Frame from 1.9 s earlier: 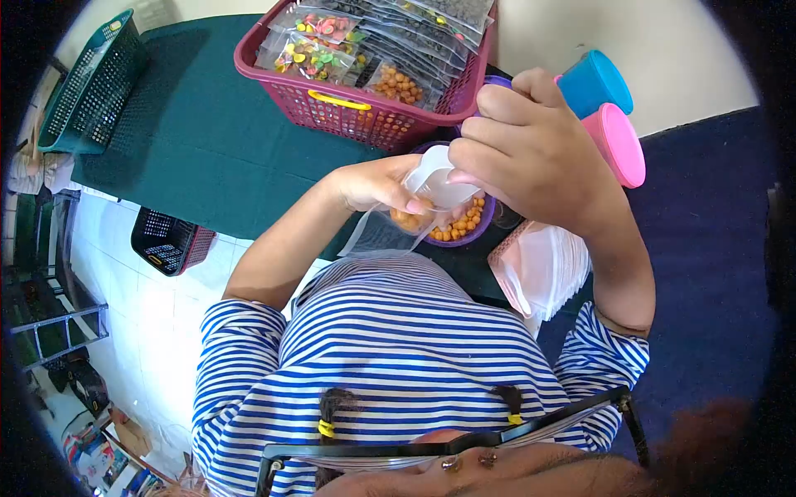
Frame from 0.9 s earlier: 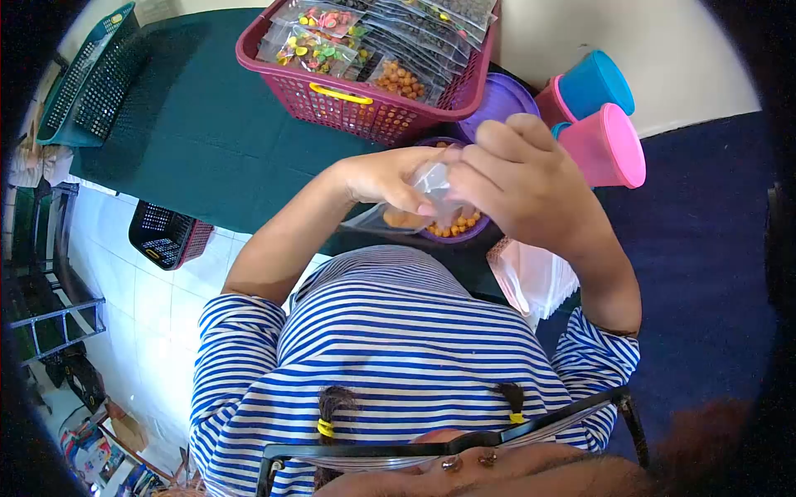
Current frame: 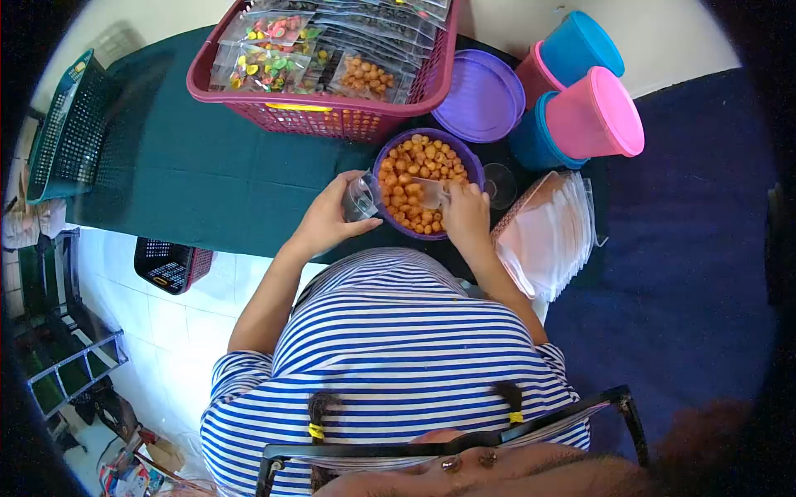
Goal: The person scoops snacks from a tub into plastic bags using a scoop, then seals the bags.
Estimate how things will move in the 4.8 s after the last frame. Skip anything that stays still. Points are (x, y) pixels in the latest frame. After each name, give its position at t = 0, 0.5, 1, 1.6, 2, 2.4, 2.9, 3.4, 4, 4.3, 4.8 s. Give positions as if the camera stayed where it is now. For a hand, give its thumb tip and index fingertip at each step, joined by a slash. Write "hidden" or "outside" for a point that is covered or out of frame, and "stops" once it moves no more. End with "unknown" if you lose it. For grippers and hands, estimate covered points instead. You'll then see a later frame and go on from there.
translucent white plastic scoop: (425, 193) (435, 187) (427, 190) (414, 193) (431, 159) (436, 205) (429, 193) (409, 195) (396, 194) (398, 198) (400, 189)
clear zip bag with orange snacks: (357, 199) (355, 195) (377, 204) (382, 203) (372, 191) (338, 185) (354, 192) (383, 207) (363, 240) (366, 238) (360, 231)
left hand: (378, 224)/(363, 176) (372, 215)/(357, 170) (391, 227)/(380, 174) (399, 227)/(384, 172) (391, 214)/(393, 161) (356, 196)/(350, 161) (371, 210)/(362, 163) (398, 224)/(395, 181) (382, 220)/(435, 203) (390, 223)/(437, 201) (392, 214)/(442, 191)
right hand: (443, 197)/(450, 192) (459, 187)/(463, 187) (455, 183)/(463, 182) (438, 183)/(450, 177) (462, 164)/(466, 161) (452, 197)/(462, 196) (452, 190)/(457, 192) (432, 184)/(441, 179) (425, 189)/(426, 175) (419, 201)/(422, 183) (422, 186)/(415, 173)

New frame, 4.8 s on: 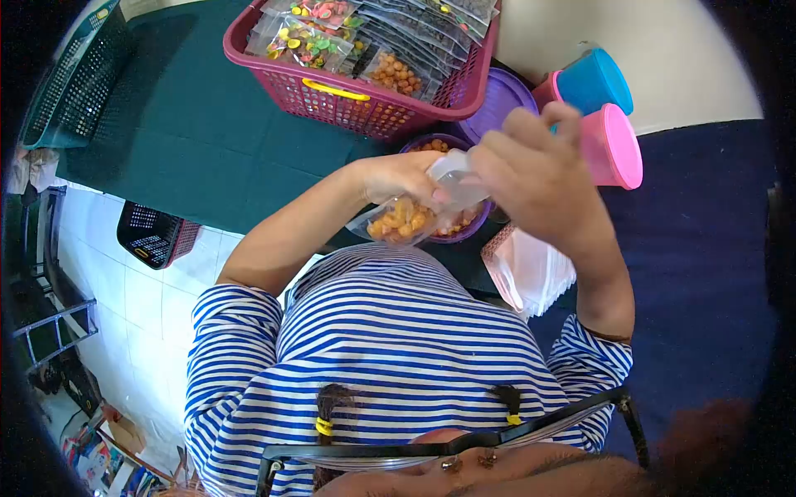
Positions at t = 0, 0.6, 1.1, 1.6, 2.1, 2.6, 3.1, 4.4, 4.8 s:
translucent white plastic scoop: (458, 181) (456, 180) (442, 189) (444, 190) (458, 161) (441, 198) (455, 189) (465, 177) (467, 176)
clear zip bag with orange snacks: (398, 219) (370, 183) (380, 189) (405, 196) (392, 219) (372, 176) (381, 180) (389, 221) (389, 219)
left hand: (442, 205)/(478, 193) (381, 198)/(379, 168) (389, 204)/(387, 168) (408, 212)/(413, 167) (428, 207)/(465, 190) (384, 190)/(382, 161) (396, 198)/(396, 167) (435, 207)/(455, 200) (434, 208)/(457, 198)
right hand: (477, 183)/(477, 169) (468, 180)/(475, 176) (462, 187)/(467, 188) (469, 183)/(475, 181) (500, 166)/(495, 155) (457, 199)/(462, 193) (478, 188)/(482, 189) (489, 162)/(497, 158) (493, 165)/(502, 160)

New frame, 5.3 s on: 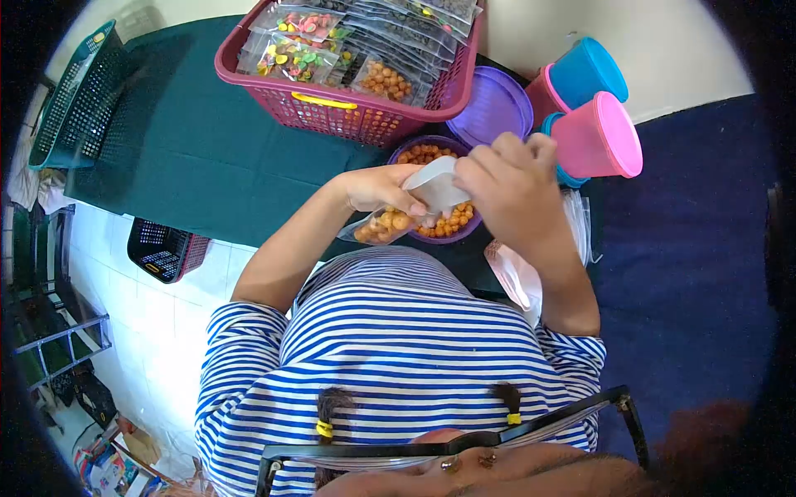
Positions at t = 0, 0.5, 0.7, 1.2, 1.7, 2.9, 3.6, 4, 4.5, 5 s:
translucent white plastic scoop: (437, 185) (525, 146) (531, 195) (513, 212) (517, 218) hidden (501, 205) stops
clear zip bag with orange snacks: (383, 222) (368, 212) (328, 189) (340, 167) (357, 153) (349, 187) (351, 173) (356, 175) (363, 186) (429, 205)
round purple tub lid: (490, 107) (490, 107) (490, 107) (490, 107) (490, 107) (492, 111) (432, 191) (451, 185) (441, 185) (455, 175)
left hand: (424, 217)/(453, 196) (401, 193)/(432, 168) (305, 144)/(342, 113) (410, 195)/(431, 159) (416, 178)/(437, 146) (316, 154)/(337, 92) (352, 140)/(326, 116) (363, 145)/(336, 120) (359, 146)/(359, 127) (429, 205)/(416, 168)
right hand: (465, 185)/(467, 175) (557, 148)/(567, 146) (545, 200)/(553, 197) (526, 223)/(531, 219) (527, 231)/(532, 228) (491, 163)/(496, 146) (459, 245)/(457, 237) (473, 240)/(466, 232) (460, 242)/(460, 227) (434, 210)/(440, 188)

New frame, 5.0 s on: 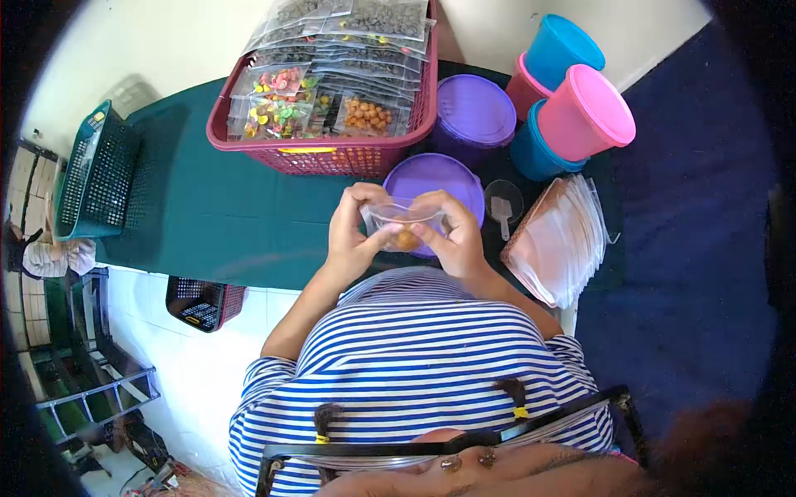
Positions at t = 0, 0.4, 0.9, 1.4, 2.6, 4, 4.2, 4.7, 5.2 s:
clear zip bag with orange snacks: (403, 226) (407, 234) (410, 235) (399, 231) (402, 233) (409, 226) (438, 203) (443, 205) (495, 231)
left hand: (403, 226)/(385, 196) (402, 227)/(398, 219) (409, 225)/(405, 220) (379, 204)/(382, 206) (388, 213)/(387, 210) (378, 193)/(384, 199) (385, 196)/(350, 181) (462, 227)/(445, 209) (488, 238)/(485, 231)
right hand: (408, 230)/(411, 208) (414, 223)/(415, 215) (413, 224)/(416, 218) (418, 212)/(421, 209) (417, 210)/(418, 209) (411, 232)/(417, 202) (412, 224)/(435, 193) (442, 240)/(441, 201) (495, 231)/(496, 229)

